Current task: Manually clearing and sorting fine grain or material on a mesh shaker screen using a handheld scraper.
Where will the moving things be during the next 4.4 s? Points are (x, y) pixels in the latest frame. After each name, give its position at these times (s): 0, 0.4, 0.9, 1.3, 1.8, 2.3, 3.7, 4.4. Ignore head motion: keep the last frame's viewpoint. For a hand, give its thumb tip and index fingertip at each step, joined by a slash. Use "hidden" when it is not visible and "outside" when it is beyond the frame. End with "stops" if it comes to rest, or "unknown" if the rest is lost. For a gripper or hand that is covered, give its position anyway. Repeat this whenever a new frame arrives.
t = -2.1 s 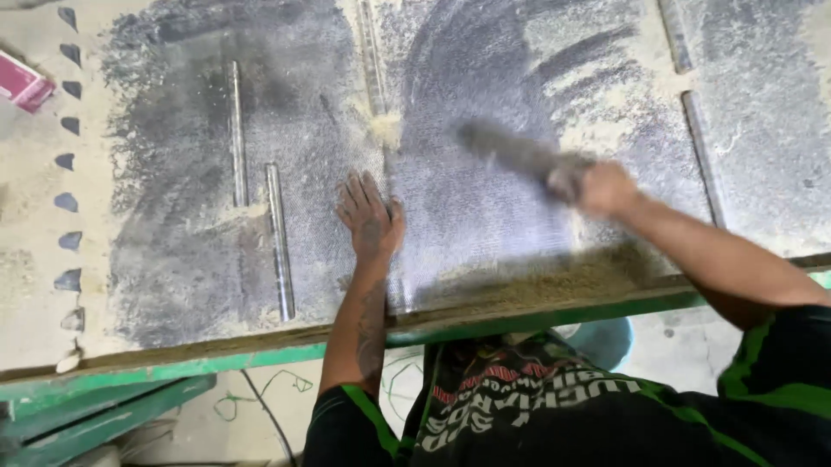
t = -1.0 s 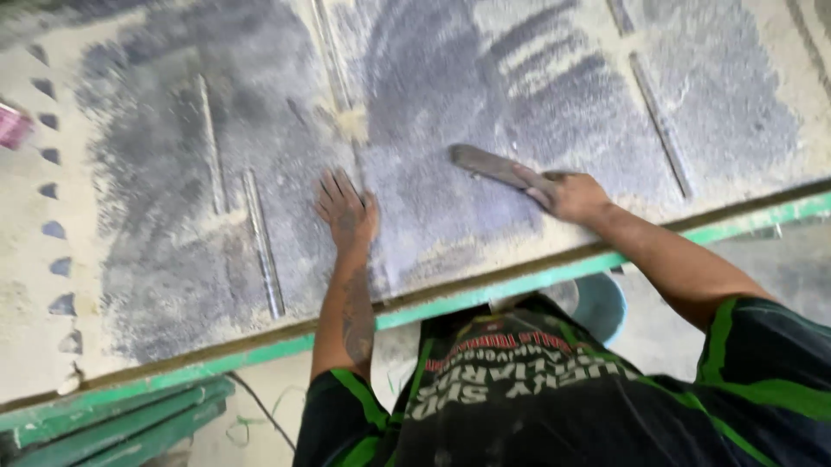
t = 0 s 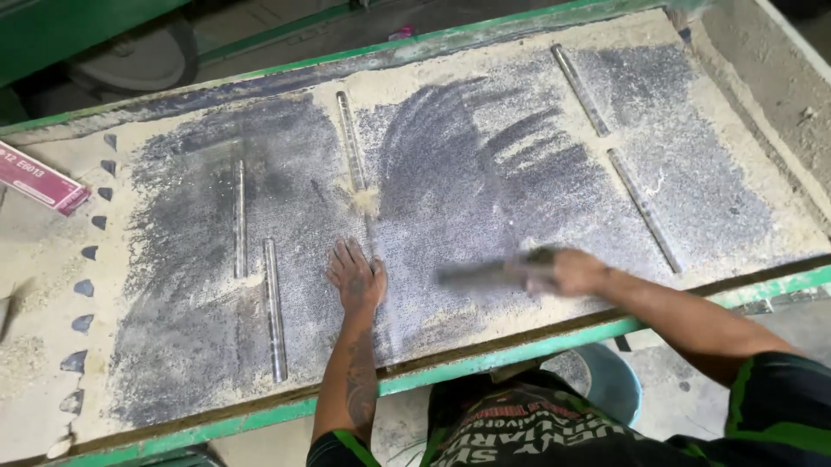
wooden-handled scraper brush: (500, 274) (581, 181) (594, 287) (460, 318) (526, 330) (536, 302) (522, 269) (529, 303)
left hand: (376, 258)/(348, 239) (378, 260)/(351, 241) (377, 267)/(351, 250) (378, 263)/(350, 248) (516, 349)/(507, 307) (519, 321)/(505, 283) (514, 274)/(494, 238) (520, 304)/(498, 268)
right hand: (532, 276)/(521, 253) (584, 207)/(599, 197) (606, 279)/(605, 270) (482, 314)/(508, 301) (536, 340)/(554, 326) (533, 307)/(544, 286) (511, 287)/(512, 262) (513, 319)/(526, 292)

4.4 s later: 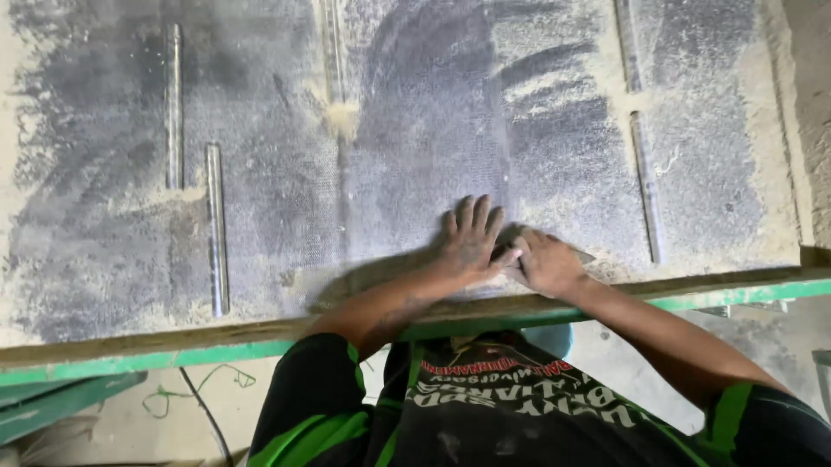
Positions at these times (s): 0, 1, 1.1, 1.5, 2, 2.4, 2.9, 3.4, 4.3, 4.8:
wooden-handled scraper brush: (522, 249) (514, 208) (513, 174) (502, 166) (510, 221) (528, 148) (510, 239) (513, 174) (501, 105) (499, 244)
left hand: (515, 250)/(498, 205) (512, 202)/(490, 157) (513, 167)/(489, 118) (501, 157)/(478, 116) (504, 212)/(484, 165) (522, 119)/(501, 77) (501, 242)/(477, 201) (508, 161)/(488, 123) (494, 92)/(467, 60) (491, 254)/(472, 210)
right hand: (500, 262)/(519, 235) (505, 216)/(515, 199) (503, 184)/(517, 165) (488, 170)/(506, 149) (493, 233)/(507, 208) (496, 159)/(521, 136) (494, 257)/(507, 232) (490, 184)/(515, 159) (476, 120)/(500, 91) (484, 261)/(499, 241)

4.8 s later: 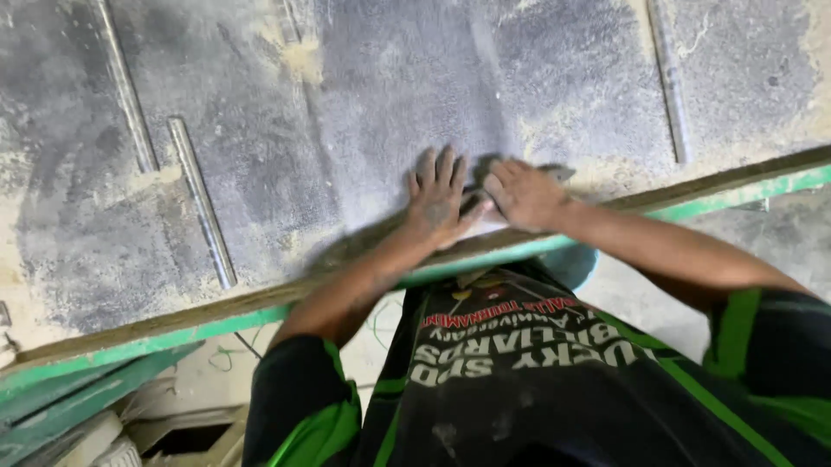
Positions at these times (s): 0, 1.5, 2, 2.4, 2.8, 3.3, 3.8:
wooden-handled scraper brush: (496, 187) (511, 119) (359, 158) (350, 160) (328, 146) (333, 128) (463, 175)
left hand: (488, 200)/(462, 153) (512, 134)/(487, 91) (374, 171)/(340, 122) (349, 182)/(333, 130) (318, 152)/(312, 119) (323, 126)/(305, 88) (240, 217)/(230, 163)
right hand: (482, 207)/(496, 183) (504, 133)/(512, 113) (362, 177)/(357, 148) (351, 176)/(343, 145) (318, 156)/(318, 129) (323, 139)/(326, 118) (459, 192)/(476, 175)

